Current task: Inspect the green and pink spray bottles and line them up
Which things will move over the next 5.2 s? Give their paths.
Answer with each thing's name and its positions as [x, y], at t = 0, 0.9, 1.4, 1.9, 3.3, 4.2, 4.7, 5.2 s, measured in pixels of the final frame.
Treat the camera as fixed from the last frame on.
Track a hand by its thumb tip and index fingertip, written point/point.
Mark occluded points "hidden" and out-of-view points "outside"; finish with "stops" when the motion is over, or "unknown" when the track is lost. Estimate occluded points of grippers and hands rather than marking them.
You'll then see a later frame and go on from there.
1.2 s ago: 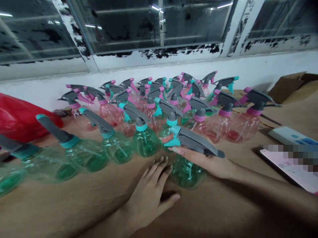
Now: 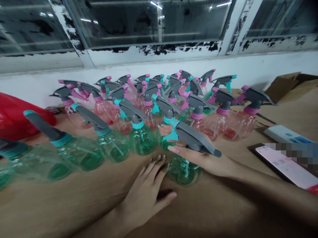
green spray bottle with grey and teal trigger: [185, 159] [187, 169] [189, 172] [188, 173] [189, 165] stops
right hand: [171, 151]/[162, 132] [171, 164]/[161, 142] [177, 161]/[165, 141] [180, 169]/[162, 149] [174, 152]/[167, 136] [174, 155]/[166, 135] [174, 151]/[165, 128] [177, 149]/[173, 146]

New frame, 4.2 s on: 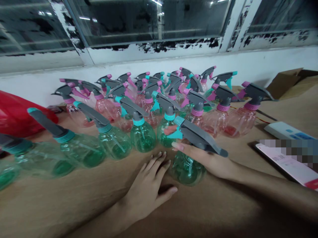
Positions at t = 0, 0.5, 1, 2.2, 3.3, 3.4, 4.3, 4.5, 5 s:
green spray bottle with grey and teal trigger: [189, 160] [189, 160] [191, 160] [188, 159] [188, 160] [189, 160] [189, 160] [191, 160] [151, 198]
left hand: [175, 189]/[171, 163] [175, 189]/[170, 163] [175, 189]/[170, 163] [175, 189]/[171, 164] [176, 189]/[171, 164] [175, 189]/[171, 164] [176, 190]/[171, 164] [175, 190]/[171, 162] [168, 216]/[149, 172]
right hand: [174, 150]/[166, 131] [174, 146]/[165, 124] [177, 144]/[173, 142] [174, 146]/[166, 130] [174, 150]/[165, 129] [173, 150]/[165, 129] [175, 146]/[176, 145] [178, 143]/[175, 141] [114, 210]/[124, 176]

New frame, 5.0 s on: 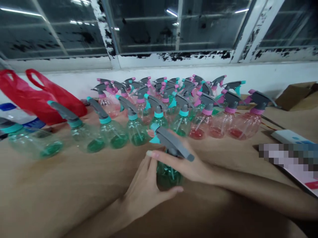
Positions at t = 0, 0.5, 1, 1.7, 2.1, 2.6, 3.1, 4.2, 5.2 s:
green spray bottle with grey and teal trigger: [169, 164] [70, 191] [51, 160] [60, 144] [61, 140] stops
green spray bottle with grey and teal trigger: [85, 134] [85, 134] [85, 134] [84, 138] [76, 151] [132, 168] [185, 155] [200, 154] [200, 154]
right hand: [151, 158]/[153, 144] [41, 231]/[55, 157] [43, 128]/[54, 113] [59, 118]/[63, 110] [43, 132]/[46, 125] [110, 152]/[105, 143] [197, 157]/[186, 123] [192, 138]/[184, 126] [193, 136]/[184, 124]

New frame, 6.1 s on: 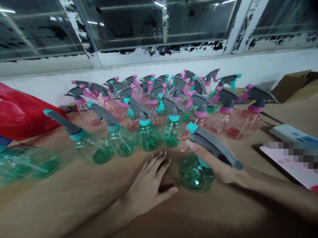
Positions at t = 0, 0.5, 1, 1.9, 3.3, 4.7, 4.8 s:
right hand: [188, 144]/[190, 153] [186, 146]/[180, 138] [187, 146]/[179, 135] [185, 146]/[179, 137] [187, 148]/[184, 144] [186, 146]/[182, 137] [186, 146]/[182, 138]

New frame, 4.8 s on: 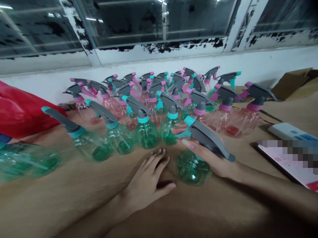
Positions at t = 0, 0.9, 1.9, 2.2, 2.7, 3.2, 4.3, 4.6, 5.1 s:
right hand: [183, 144]/[180, 135] [184, 145]/[178, 135] [183, 144]/[178, 134] [183, 145]/[179, 134] [183, 144]/[178, 135] [184, 143]/[178, 134] [183, 145]/[178, 138] [185, 142]/[185, 147] [184, 146]/[179, 137]

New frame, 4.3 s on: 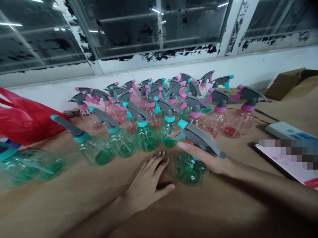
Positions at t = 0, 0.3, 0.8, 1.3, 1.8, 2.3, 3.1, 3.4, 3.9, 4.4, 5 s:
green spray bottle with grey and teal trigger: [192, 161] [192, 162] [191, 162] [191, 161] [191, 161] [190, 161] [191, 161] [191, 161] [190, 163] [132, 197] [50, 198]
right hand: [179, 146]/[175, 139] [181, 143]/[182, 148] [181, 147]/[176, 138] [181, 146]/[175, 138] [181, 147]/[175, 138] [182, 147]/[175, 138] [181, 145]/[175, 139] [179, 144]/[182, 148] [178, 149]/[174, 137] [98, 191]/[103, 167] [27, 201]/[47, 160]

